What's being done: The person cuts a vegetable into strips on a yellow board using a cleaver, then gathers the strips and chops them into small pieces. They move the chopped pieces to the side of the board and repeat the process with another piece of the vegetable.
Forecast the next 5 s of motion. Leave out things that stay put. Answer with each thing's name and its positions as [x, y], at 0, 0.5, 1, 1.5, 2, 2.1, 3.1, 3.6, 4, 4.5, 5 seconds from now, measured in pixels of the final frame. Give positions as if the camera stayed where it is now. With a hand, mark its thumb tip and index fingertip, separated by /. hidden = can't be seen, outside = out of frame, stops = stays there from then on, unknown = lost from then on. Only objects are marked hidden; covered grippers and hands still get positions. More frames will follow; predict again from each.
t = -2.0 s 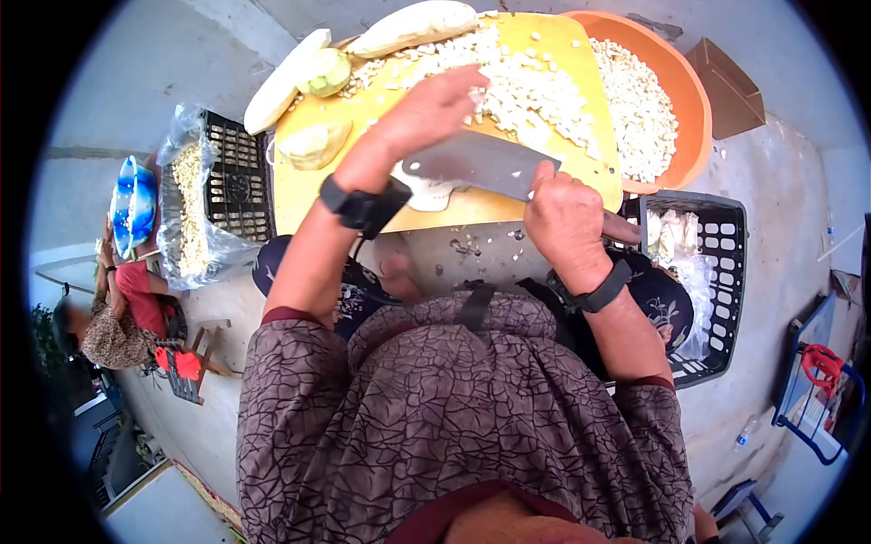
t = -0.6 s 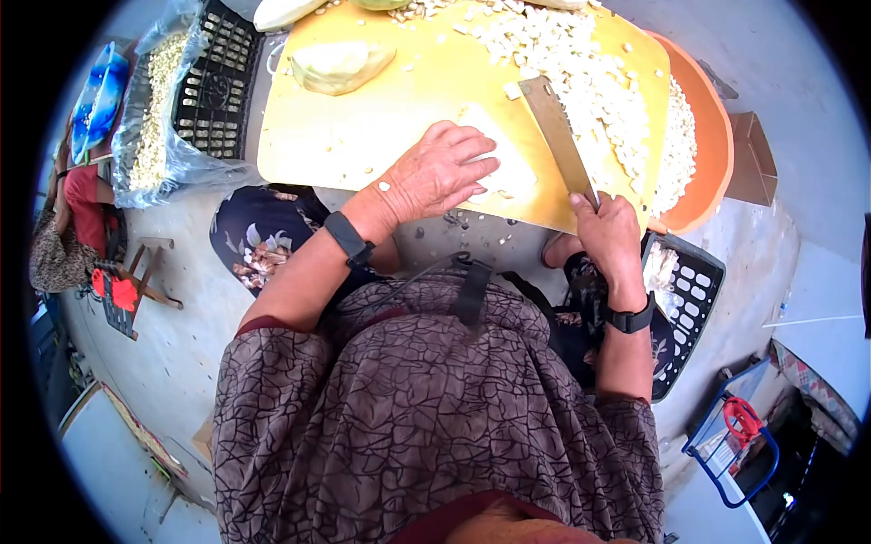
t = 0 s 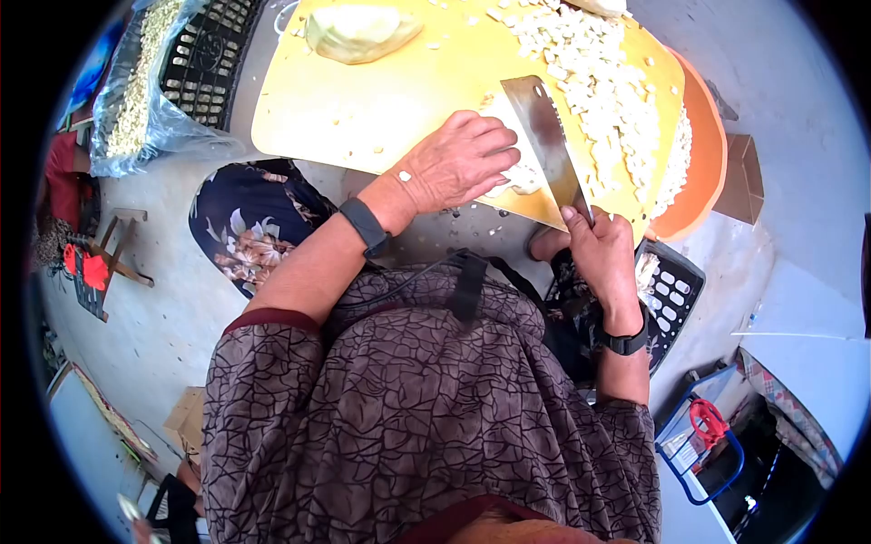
steel cleaver: [548, 144] [544, 147] [542, 147] [536, 152] [517, 163] [519, 162] [534, 149] [526, 150] [517, 135] [521, 135] [516, 124]
left hand: [497, 179]/[518, 155] [495, 180]/[515, 156] [494, 176]/[514, 155] [496, 173]/[515, 155] [492, 174]/[502, 166] [492, 174]/[504, 165] [500, 175]/[515, 159] stops
right hand: [566, 208]/[569, 222] [561, 213]/[562, 231] [567, 212]/[564, 225] [556, 226]/[565, 240] [560, 243]/[561, 239] [562, 241]/[562, 238] [565, 221]/[574, 233] [557, 225]/[558, 229] [554, 216]/[552, 215] [559, 214]/[558, 217] [549, 203]/[544, 202]

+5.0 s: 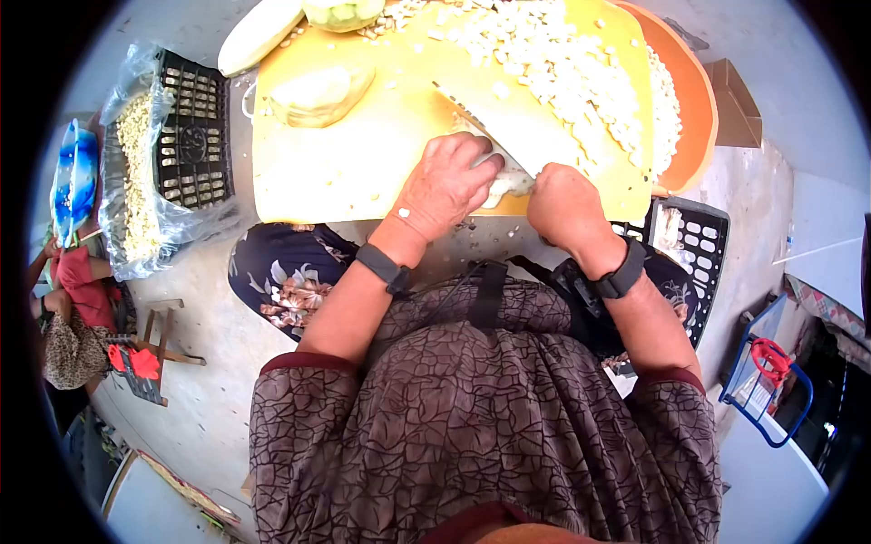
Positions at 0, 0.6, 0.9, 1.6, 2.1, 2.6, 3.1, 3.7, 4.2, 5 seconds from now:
steel cleaver: [489, 132] [509, 146] [508, 155] [506, 159] [497, 155] [484, 144] [485, 138] [496, 146] [506, 166] [496, 164]
right hand: [543, 197]/[539, 197] [554, 212]/[562, 216] [552, 222]/[561, 224] [560, 228]/[562, 230] [560, 223]/[555, 221] [545, 208]/[544, 209] [543, 201]/[541, 200] [543, 208]/[550, 215] [562, 230]/[570, 236] [556, 230]/[555, 228]

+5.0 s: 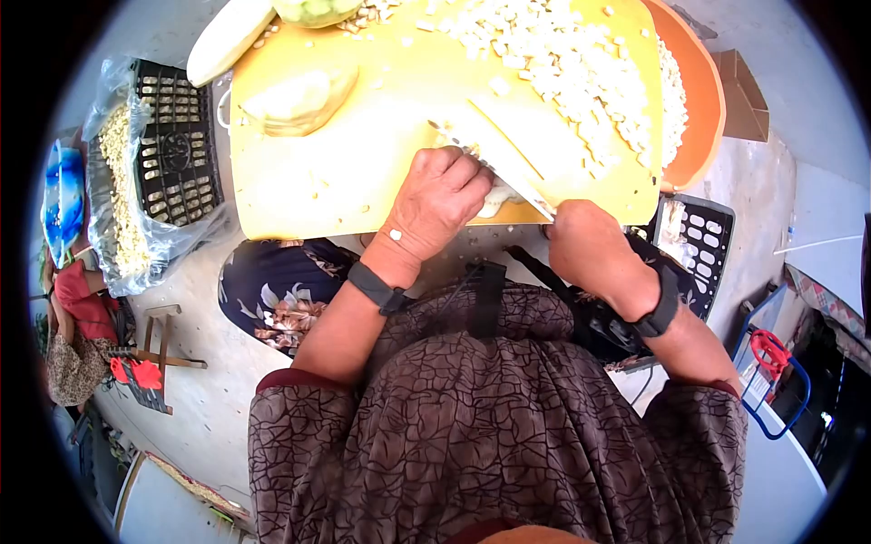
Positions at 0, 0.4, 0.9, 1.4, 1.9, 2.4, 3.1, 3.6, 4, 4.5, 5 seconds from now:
steel cleaver: [495, 169] [479, 160] [494, 136] [484, 166] [496, 179] [487, 176] [481, 176] [471, 149] [447, 132] [465, 119] [482, 133]
left hand: [474, 193]/[485, 180] [473, 192]/[484, 179] [474, 192]/[485, 177] [462, 192]/[470, 179] [461, 192]/[468, 179] [460, 192]/[468, 178] [461, 193]/[469, 184] [457, 191]/[471, 180] [457, 193]/[468, 179] [478, 211]/[483, 185] [480, 221]/[495, 183]
right hand: [560, 242]/[559, 239] [549, 230]/[546, 226] [549, 215]/[548, 212] [544, 230]/[551, 236] [556, 247]/[566, 252] [545, 238]/[551, 241] [552, 246]/[551, 244] [539, 218]/[538, 215] [517, 204]/[515, 203] [519, 194]/[523, 193] [542, 199]/[540, 195]

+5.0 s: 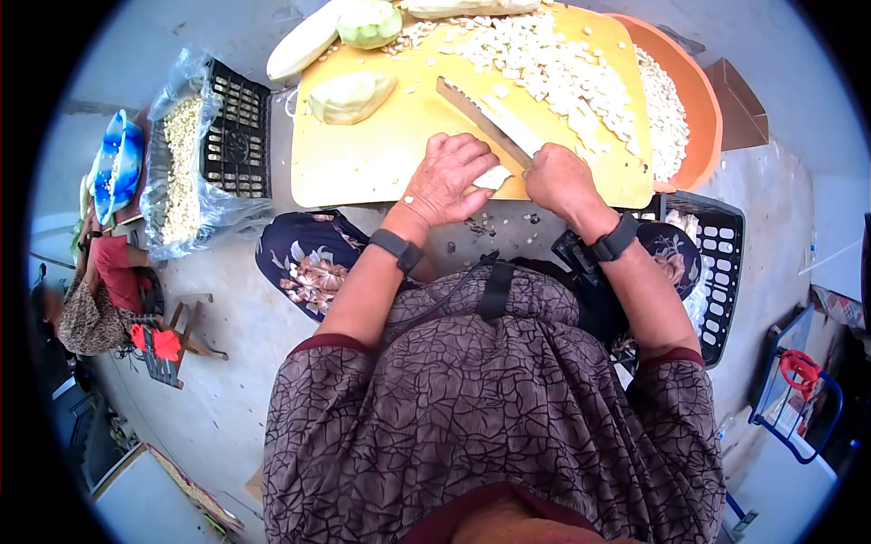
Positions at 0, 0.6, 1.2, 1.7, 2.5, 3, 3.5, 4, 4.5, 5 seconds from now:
steel cleaver: [485, 122] [483, 143] [484, 151] [479, 148] [489, 148] [481, 149] [488, 158] [471, 151] [483, 136] [482, 156]
left hand: [485, 194]/[496, 161] [468, 187]/[479, 170] [467, 181]/[475, 167] [467, 182]/[475, 167] [467, 184]/[477, 165] [466, 180]/[470, 172] [468, 180]/[473, 168] [469, 179]/[472, 170] [464, 177]/[472, 167] [462, 177]/[468, 170]
right hand: [536, 173]/[536, 174] [530, 193]/[543, 198] [537, 201]/[546, 206] [540, 202]/[539, 201] [546, 197]/[548, 198] [532, 199]/[543, 205] [538, 212]/[547, 216] [528, 200]/[530, 200] [529, 188]/[536, 194] [532, 208]/[543, 213]

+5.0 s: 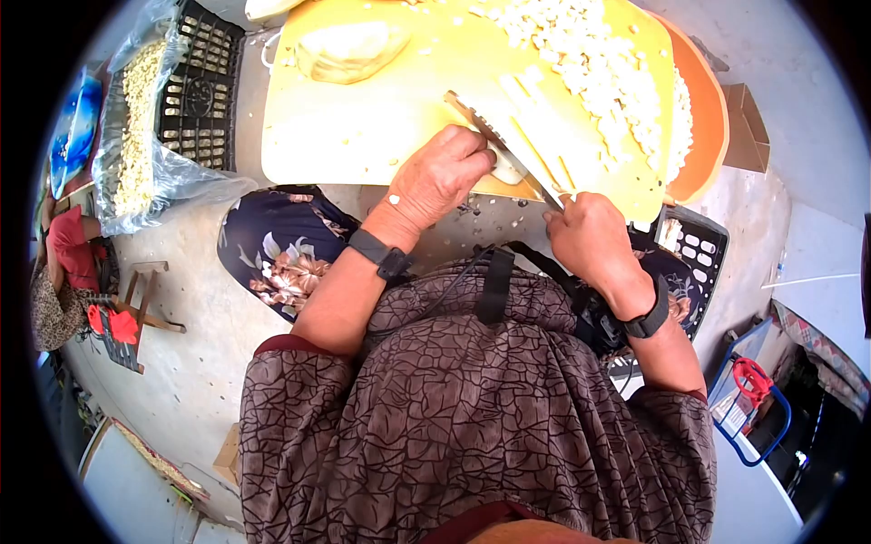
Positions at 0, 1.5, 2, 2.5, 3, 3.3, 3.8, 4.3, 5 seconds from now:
steel cleaver: [505, 148] [494, 141] [472, 130] [488, 136] [470, 123] [491, 97] [542, 100] [613, 122] [598, 124]
sliced white vegetable piece: [498, 162] [494, 160] [493, 163] [493, 161] [492, 162] [491, 159] [519, 145] [550, 154] [546, 130]
left hand: [478, 168]/[487, 162] [473, 168]/[483, 162] [472, 167]/[484, 162] [470, 166]/[483, 161] [474, 166]/[486, 158] [478, 164]/[488, 160] [479, 160]/[494, 141] [535, 177]/[560, 137] [551, 164]/[563, 134]
right hand: [554, 219]/[563, 225] [547, 212]/[554, 219] [531, 199]/[531, 199] [539, 207]/[548, 215] [523, 199]/[528, 197] [526, 173]/[536, 176] [582, 181]/[582, 185] [609, 200]/[607, 208] [602, 195]/[603, 207]

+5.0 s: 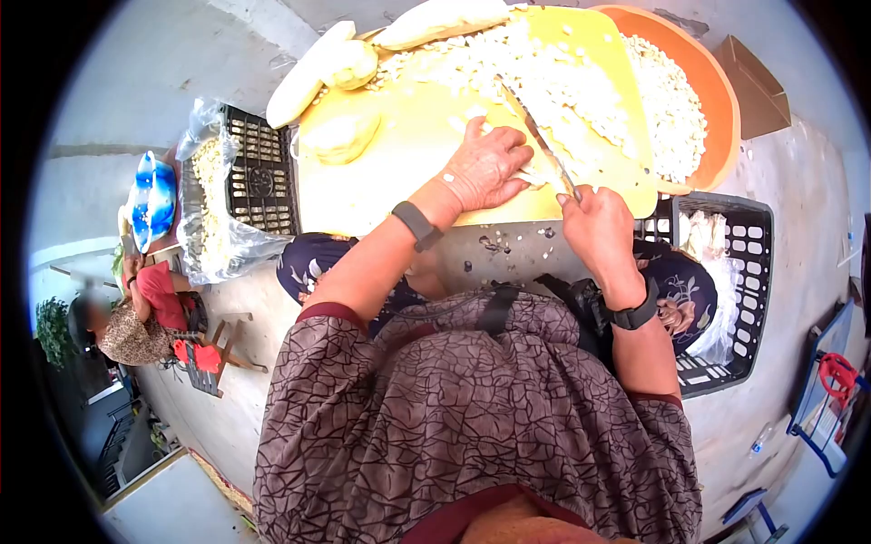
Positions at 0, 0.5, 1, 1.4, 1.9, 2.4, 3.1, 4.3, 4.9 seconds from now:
steel cleaver: [539, 136] [529, 142] [528, 151] [539, 123] [538, 128] [540, 131] [534, 130] [515, 125] [500, 131]
sliced white vegetable piece: [509, 158] [451, 120] [433, 139] [433, 128] [436, 122] [436, 125] stops
left hand: [522, 185]/[526, 156] [470, 128]/[461, 108] [456, 203]/[469, 166] [490, 173]/[490, 141] [456, 134]/[457, 102] [411, 129]/[426, 103] [444, 155]/[434, 111] [463, 132]/[454, 101] [451, 143]/[438, 111]
right hand: [561, 198]/[573, 209] [552, 203]/[568, 217] [550, 203]/[565, 218] [565, 178]/[581, 195] [561, 180]/[578, 197] [562, 182]/[578, 194] [562, 185]/[576, 197] [550, 176]/[566, 185] [540, 177]/[559, 184]

